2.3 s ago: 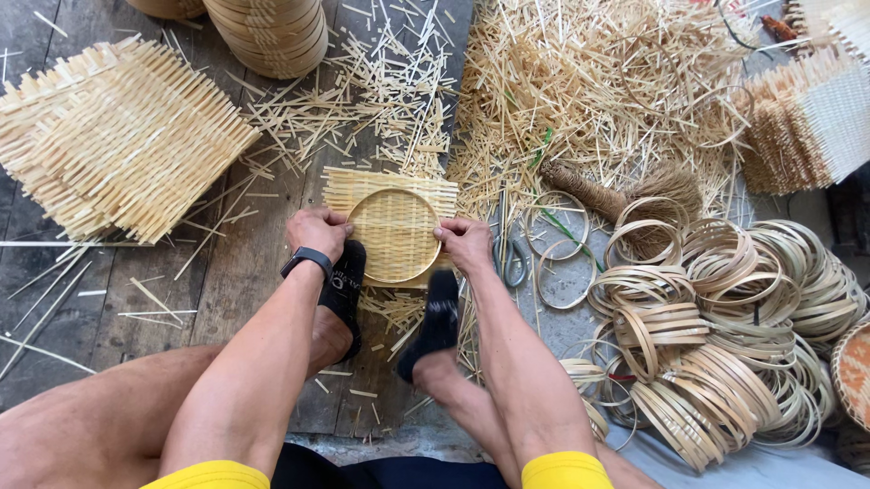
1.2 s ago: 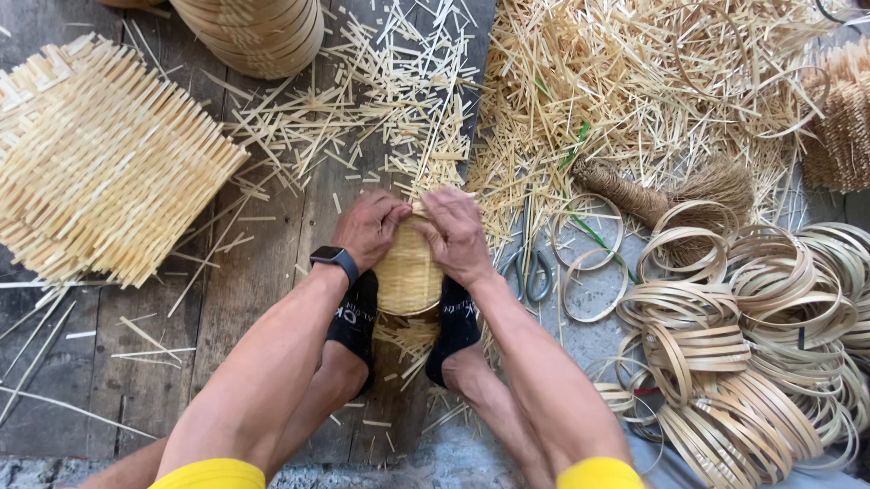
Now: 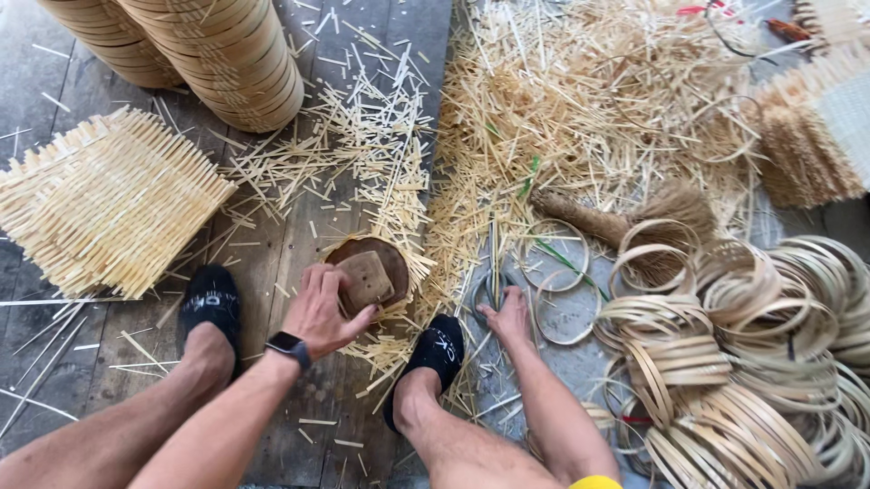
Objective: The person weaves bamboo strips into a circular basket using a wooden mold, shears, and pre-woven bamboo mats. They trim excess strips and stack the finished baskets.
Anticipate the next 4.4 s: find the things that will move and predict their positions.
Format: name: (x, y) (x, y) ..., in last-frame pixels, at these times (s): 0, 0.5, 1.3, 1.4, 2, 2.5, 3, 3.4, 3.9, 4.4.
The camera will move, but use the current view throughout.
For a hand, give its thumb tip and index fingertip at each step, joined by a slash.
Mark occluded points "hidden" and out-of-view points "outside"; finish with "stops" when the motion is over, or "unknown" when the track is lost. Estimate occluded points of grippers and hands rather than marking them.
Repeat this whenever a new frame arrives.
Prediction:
round wooden mold with block handle: (367, 276) (376, 276) (385, 277) (387, 278) (383, 286) (383, 289) (381, 293) (379, 294) (374, 293) (367, 287)
large metal shears: (493, 276) (493, 283) (442, 283) (447, 284) (458, 283) (435, 273) (443, 279) (439, 279) (448, 284) (447, 285)
left hand: (368, 314)/(342, 274) (394, 312)/(384, 240) (397, 305)/(366, 242) (395, 306)/(370, 242) (370, 307)/(396, 257) (397, 313)/(405, 272) (377, 327)/(404, 297) (387, 319)/(376, 255) (368, 321)/(398, 269) (385, 312)/(372, 250)
right hand: (483, 306)/(506, 291) (471, 307)/(484, 310) (451, 302)/(477, 289) (461, 300)/(478, 297) (468, 294)/(484, 288) (450, 290)/(471, 279) (460, 285)/(472, 282) (453, 287)/(469, 281) (465, 288)/(477, 285) (457, 282)/(472, 278)

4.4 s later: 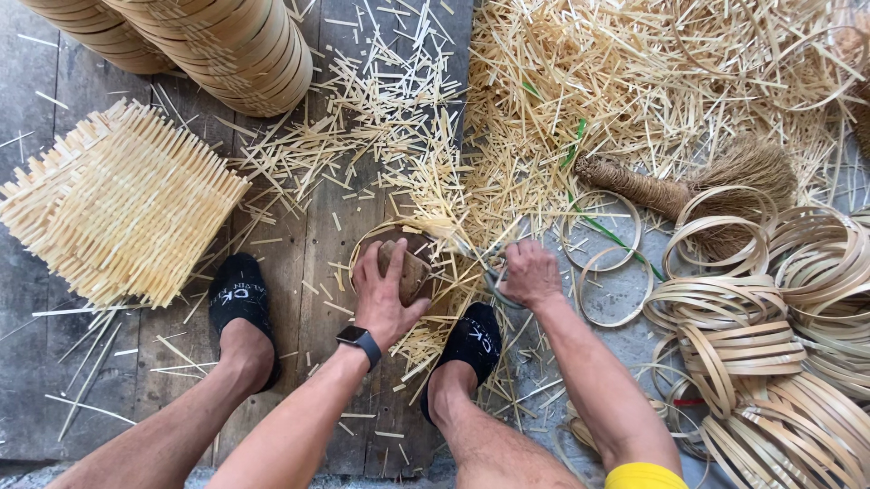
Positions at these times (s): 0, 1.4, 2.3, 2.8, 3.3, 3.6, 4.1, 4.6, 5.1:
woven bamboo mat (shaped into a round basket): (400, 269) (417, 285) (413, 291) (407, 278) (420, 265) (420, 260) (368, 249) (390, 249) outside
round wooden mold with block handle: (400, 270) (413, 290) (413, 290) (407, 275) (437, 291) (433, 283) (468, 298) (463, 306) (463, 303)
large metal shears: (485, 265) (536, 244) stops
left hand: (419, 301)/(403, 236) (413, 239)/(406, 236) (377, 280)/(368, 275) (386, 298)/(392, 298) (418, 279)/(401, 256) (412, 251)/(412, 247) (322, 265)/(331, 257) (354, 297)/(379, 277) outside
right hand: (496, 262)/(513, 256) (447, 276)/(449, 274) (450, 293)/(452, 289) (436, 299)/(439, 302) (428, 299)/(444, 274) (410, 304)/(449, 267) (480, 315)/(488, 279) (474, 328)/(485, 286) (470, 323)/(491, 286)

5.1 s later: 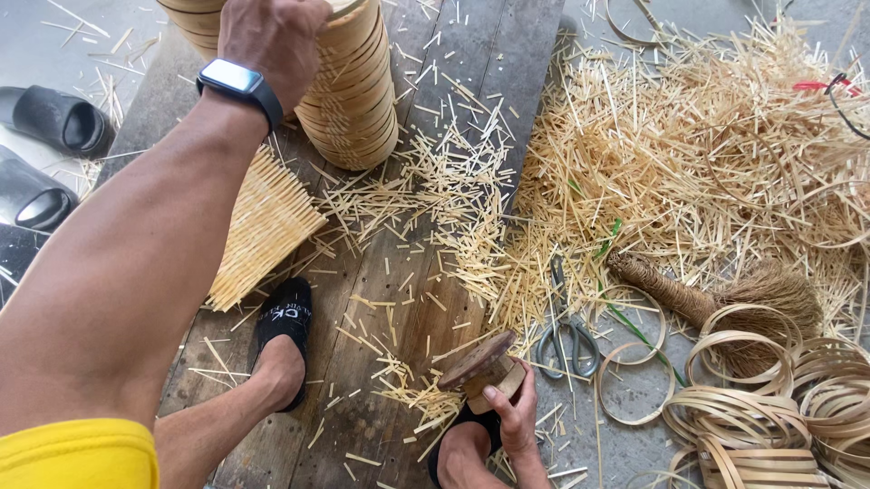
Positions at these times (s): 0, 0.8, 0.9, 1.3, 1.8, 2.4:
woven bamboo mat (shaped into a round basket): (333, 5) outside outside (312, 3) (325, 4) hidden
round wooden mold with block handle: (484, 369) (489, 362) (493, 360) (500, 310) (442, 183) (444, 185)
tall stack of bamboo baskets: (348, 84) (348, 84) (327, 69) (331, 70) (342, 57) (400, 5)
left hand: (294, 6)/(316, 26) (325, 90)/(301, 36) (352, 164)/(288, 105) (381, 176)/(300, 145) (389, 150)/(321, 118) (424, 81)/(359, 45)
right hand: (490, 390)/(512, 357) (490, 377)/(521, 348) (488, 372)/(523, 336) (505, 342)/(508, 262) (423, 204)/(450, 156) (424, 200)/(453, 159)

